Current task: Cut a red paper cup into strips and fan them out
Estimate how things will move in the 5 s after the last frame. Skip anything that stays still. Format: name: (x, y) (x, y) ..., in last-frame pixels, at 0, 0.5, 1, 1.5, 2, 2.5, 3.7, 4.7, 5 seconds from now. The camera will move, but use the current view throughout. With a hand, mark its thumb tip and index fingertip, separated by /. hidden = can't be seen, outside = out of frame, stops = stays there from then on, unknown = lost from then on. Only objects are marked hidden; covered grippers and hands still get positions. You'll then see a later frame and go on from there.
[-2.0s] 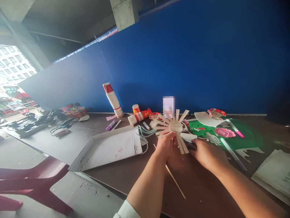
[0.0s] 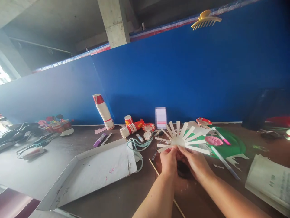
paper cup cut into fanned strips: (178, 143) (178, 144) (178, 144) (153, 138) (156, 137) (153, 136) (169, 145) (176, 150) (176, 153)
black-handled scissors: (182, 168) (182, 168) (182, 168) (175, 162) hidden hidden hidden hidden hidden
black and silver pen: (155, 156) (155, 156) (155, 156) hidden hidden hidden (210, 130) (206, 141) (202, 143)
left hand: (178, 144)/(179, 150) (179, 146)/(178, 147) (180, 146)/(177, 147) (153, 141)/(152, 143) (155, 139)/(154, 142) (152, 137)/(152, 142) (170, 148)/(167, 147) (178, 161)/(179, 151) (181, 170)/(184, 163)
right hand: (178, 145)/(174, 149) (180, 144)/(178, 148) (180, 143)/(176, 143) (177, 166)/(174, 161) (174, 150)/(174, 152) unknown

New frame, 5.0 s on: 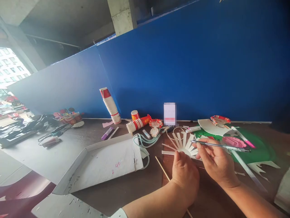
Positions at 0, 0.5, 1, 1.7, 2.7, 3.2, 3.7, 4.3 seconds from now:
black and silver pen: (221, 146) (216, 155) (219, 151) (207, 147) (200, 151) (201, 157) stops
left hand: (190, 172)/(195, 164) (196, 173)/(196, 160) (198, 176)/(191, 158) (202, 182)/(195, 162) (197, 176)/(192, 160) (198, 175)/(193, 161) stops
right hand: (197, 145)/(198, 141) (192, 152)/(193, 145) (194, 148)/(196, 142) (191, 146)/(189, 141) (189, 150)/(186, 148) (188, 152)/(186, 152) stops

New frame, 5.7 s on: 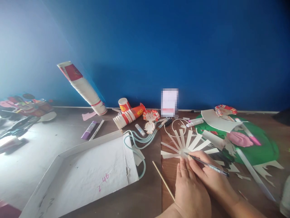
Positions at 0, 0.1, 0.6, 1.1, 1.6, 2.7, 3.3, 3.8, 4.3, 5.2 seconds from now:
black and silver pen: (207, 164) (207, 164) (207, 164) (207, 164) (207, 164) (207, 165) (207, 164) (207, 164) (220, 167) (220, 162)
right hand: (191, 158)/(189, 157) (191, 158)/(189, 157) (191, 158)/(189, 157) (191, 159)/(189, 157) (191, 159)/(189, 157) (191, 158)/(190, 158) (191, 159)/(189, 157) (191, 159)/(189, 157) (196, 158)/(195, 154) (199, 155)/(199, 156)

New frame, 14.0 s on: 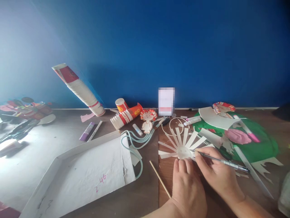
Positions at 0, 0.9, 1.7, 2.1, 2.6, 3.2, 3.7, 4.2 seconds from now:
black and silver pen: (221, 161) (219, 158) (213, 156) (213, 156) (213, 157) (212, 157) stops
left hand: (200, 179)/(194, 158) (200, 173)/(194, 160) (200, 179)/(193, 161) (202, 186)/(193, 162) stops

